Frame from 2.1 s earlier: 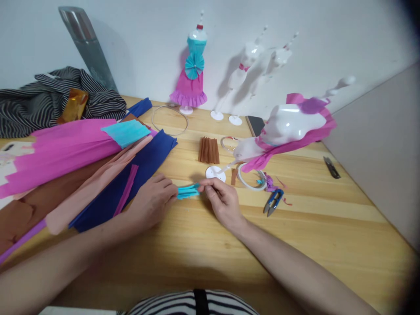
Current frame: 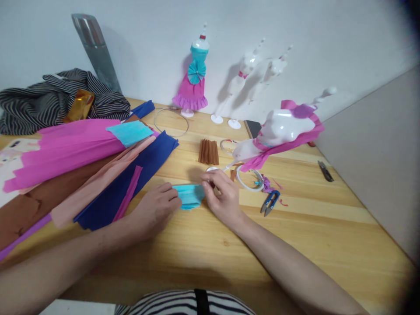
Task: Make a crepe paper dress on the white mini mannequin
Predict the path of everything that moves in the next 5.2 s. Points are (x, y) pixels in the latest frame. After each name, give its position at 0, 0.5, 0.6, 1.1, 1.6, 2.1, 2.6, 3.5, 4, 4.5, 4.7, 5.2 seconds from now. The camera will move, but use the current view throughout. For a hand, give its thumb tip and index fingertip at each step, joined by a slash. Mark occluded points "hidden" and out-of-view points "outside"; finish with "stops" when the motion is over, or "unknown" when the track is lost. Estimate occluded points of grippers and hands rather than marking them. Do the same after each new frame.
pleated turquoise crepe paper piece: (189, 196) (185, 191) stops
left hand: (178, 204)/(175, 212) (177, 200)/(173, 208) (177, 202)/(174, 208) (176, 201)/(173, 209) (174, 197)/(173, 204) (172, 197)/(173, 202) (172, 197)/(173, 203) (170, 196)/(170, 201) (172, 194)/(171, 200) stops
right hand: (206, 183)/(198, 181) (185, 205)/(183, 196) (186, 205)/(184, 198) (187, 202)/(183, 202) (190, 199)/(188, 204) (197, 202)/(187, 198) (191, 199)/(189, 202) (193, 198)/(188, 194) stops

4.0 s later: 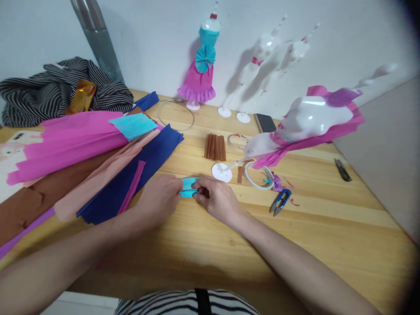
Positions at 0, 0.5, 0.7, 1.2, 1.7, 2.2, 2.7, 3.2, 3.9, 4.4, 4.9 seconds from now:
right hand: (198, 195)/(194, 190) (198, 195)/(197, 194) (197, 195)/(196, 192) (196, 193)/(195, 192) (198, 194)/(198, 194) (200, 193)/(199, 198) (201, 194)/(200, 200) (200, 195)/(198, 199) (189, 196)/(195, 195) (189, 193)/(192, 196) (189, 193)/(191, 196)

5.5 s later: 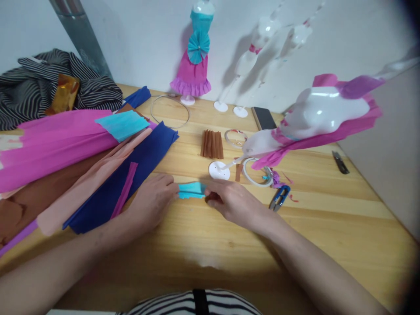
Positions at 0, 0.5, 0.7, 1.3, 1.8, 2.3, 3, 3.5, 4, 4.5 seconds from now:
right hand: (213, 198)/(208, 199) (205, 199)/(204, 197) (201, 196)/(203, 198) (204, 193)/(203, 197) (202, 192)/(200, 190) (203, 192)/(201, 196) (204, 193)/(201, 196) (203, 193)/(199, 193) (203, 194)/(198, 189) (204, 193)/(200, 195)

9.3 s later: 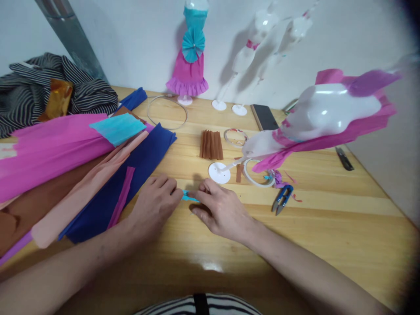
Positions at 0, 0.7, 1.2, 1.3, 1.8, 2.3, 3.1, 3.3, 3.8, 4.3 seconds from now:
right hand: (194, 207)/(188, 196) (194, 209)/(185, 190) (195, 208)/(188, 188) (197, 205)/(190, 186) (198, 200)/(195, 192) (199, 195)/(198, 198) (186, 200)/(188, 193) (185, 197)/(189, 195) (186, 193)/(189, 196) (187, 193)/(189, 197)

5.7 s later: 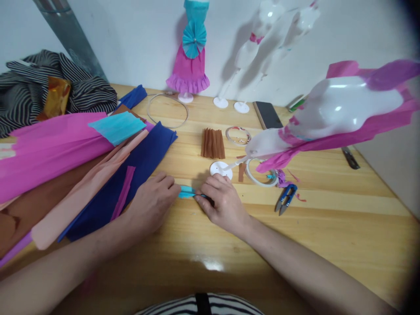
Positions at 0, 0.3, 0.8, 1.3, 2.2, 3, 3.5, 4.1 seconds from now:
pleated turquoise crepe paper piece: (186, 192) (187, 191) (187, 191) (189, 191) (190, 193) (190, 198) (180, 184) (212, 159)
left hand: (173, 193)/(173, 200) (173, 192)/(176, 196) (172, 192)/(174, 198) (173, 191)/(179, 193) (164, 206)/(181, 206) (168, 192)/(177, 195) (187, 181)/(180, 182) (228, 157)/(211, 156)
right hand: (196, 194)/(197, 197) (199, 192)/(201, 198) (198, 193)/(196, 191) (199, 194)/(198, 194) (213, 193)/(199, 195) (211, 225)/(205, 223) (199, 215)/(200, 213) (227, 194)/(220, 192)

